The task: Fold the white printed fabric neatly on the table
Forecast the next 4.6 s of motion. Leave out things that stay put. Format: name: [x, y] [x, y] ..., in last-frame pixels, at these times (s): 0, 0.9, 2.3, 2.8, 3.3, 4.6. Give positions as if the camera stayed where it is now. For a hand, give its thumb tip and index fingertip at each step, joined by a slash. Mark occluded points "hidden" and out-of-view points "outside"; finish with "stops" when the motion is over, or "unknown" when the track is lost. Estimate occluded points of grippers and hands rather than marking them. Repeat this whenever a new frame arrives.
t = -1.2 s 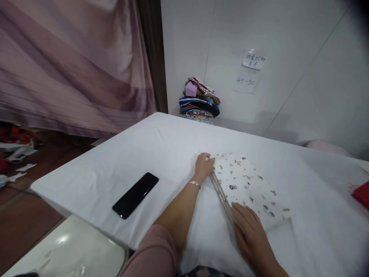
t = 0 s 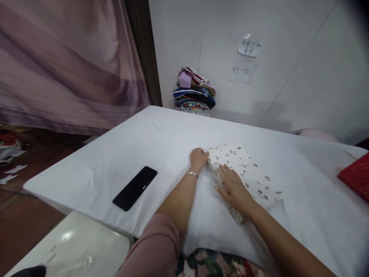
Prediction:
left hand: [207, 152]/[205, 154] [216, 161]/[220, 162] [215, 161]/[215, 154] [215, 159]/[215, 154] [213, 172]/[214, 172] [219, 182]/[222, 182]
right hand: [217, 188]/[216, 170] [216, 185]/[216, 168] [229, 151]/[230, 144] [224, 173]/[223, 162] [225, 173]/[223, 163] [223, 171]/[219, 164]

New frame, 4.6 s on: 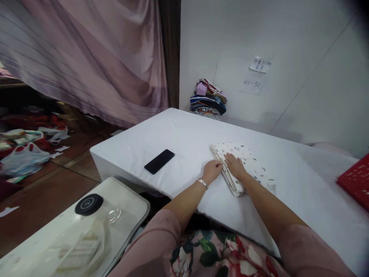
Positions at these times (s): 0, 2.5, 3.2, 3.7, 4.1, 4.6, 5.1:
right hand: [226, 161]/[223, 156] [225, 161]/[225, 156] [227, 161]/[226, 156] [226, 159]/[223, 156] [219, 146]/[215, 144] stops

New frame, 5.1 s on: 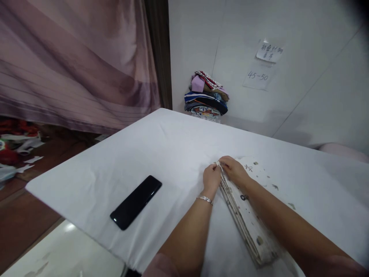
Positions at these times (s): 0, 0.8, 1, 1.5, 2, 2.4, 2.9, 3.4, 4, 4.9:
left hand: [218, 166]/[221, 169] [216, 164]/[220, 171] [216, 164]/[220, 171] [218, 164]/[220, 170] [216, 164]/[219, 166] [215, 164]/[219, 168] [216, 162]/[217, 167] [216, 163]/[217, 167] [218, 165]/[215, 160] [251, 248]/[256, 251]
right hand: [224, 166]/[217, 163] [224, 166]/[217, 164] [224, 167]/[219, 166] [224, 167]/[220, 167] [223, 164]/[217, 163] [222, 164]/[216, 161] [220, 163]/[213, 158] [231, 172]/[227, 165] [263, 254]/[256, 240] [267, 255]/[264, 258]

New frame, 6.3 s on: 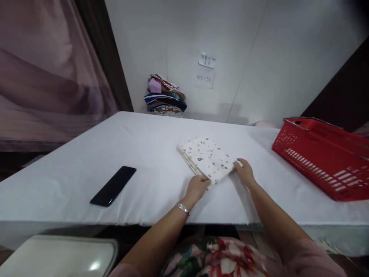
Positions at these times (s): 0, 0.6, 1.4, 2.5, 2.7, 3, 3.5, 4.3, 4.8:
left hand: [209, 182]/[209, 184] [207, 185]/[209, 187] [206, 189]/[208, 189] [205, 175]/[207, 178] [204, 177]/[206, 179] [204, 174]/[205, 176] [201, 174]/[202, 177] [199, 169]/[200, 172] [197, 170]/[198, 171]
right hand: [235, 163]/[234, 160] [231, 162]/[231, 161] [228, 161]/[230, 164] [226, 158]/[229, 161] [226, 158]/[229, 160] [225, 158]/[229, 159] [223, 158]/[226, 155] [203, 166]/[196, 160] [201, 165]/[196, 160]

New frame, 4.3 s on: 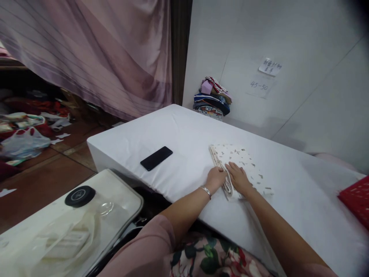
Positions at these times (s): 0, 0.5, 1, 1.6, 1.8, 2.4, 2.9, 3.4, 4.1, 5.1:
left hand: [225, 174]/[226, 177] [223, 174]/[223, 176] [222, 170]/[222, 169] [218, 155]/[217, 153] [217, 149]/[212, 148] [216, 150]/[213, 147] [214, 145]/[213, 145] [213, 147]/[212, 143] [223, 155]/[224, 150] [222, 160]/[222, 156]

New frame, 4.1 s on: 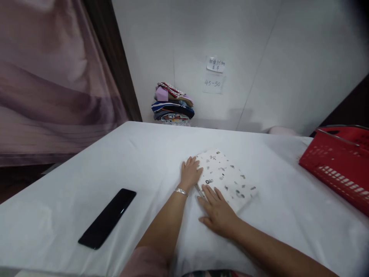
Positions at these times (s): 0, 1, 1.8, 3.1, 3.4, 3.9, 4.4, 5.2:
white printed fabric: [224, 179] [220, 181] [237, 182] [237, 183] [236, 182] stops
left hand: [202, 169]/[201, 163] [202, 177]/[202, 172] [216, 193]/[217, 184] [195, 180]/[202, 172] [195, 180]/[205, 176] [198, 179]/[204, 175] [198, 179]/[204, 175] [203, 180]/[206, 178]
right hand: [201, 218]/[197, 197] [258, 193]/[258, 180] [271, 179]/[267, 173] [244, 209]/[238, 201] [243, 207]/[238, 202] [231, 198]/[226, 195] [228, 195]/[223, 192] [230, 194]/[225, 191]

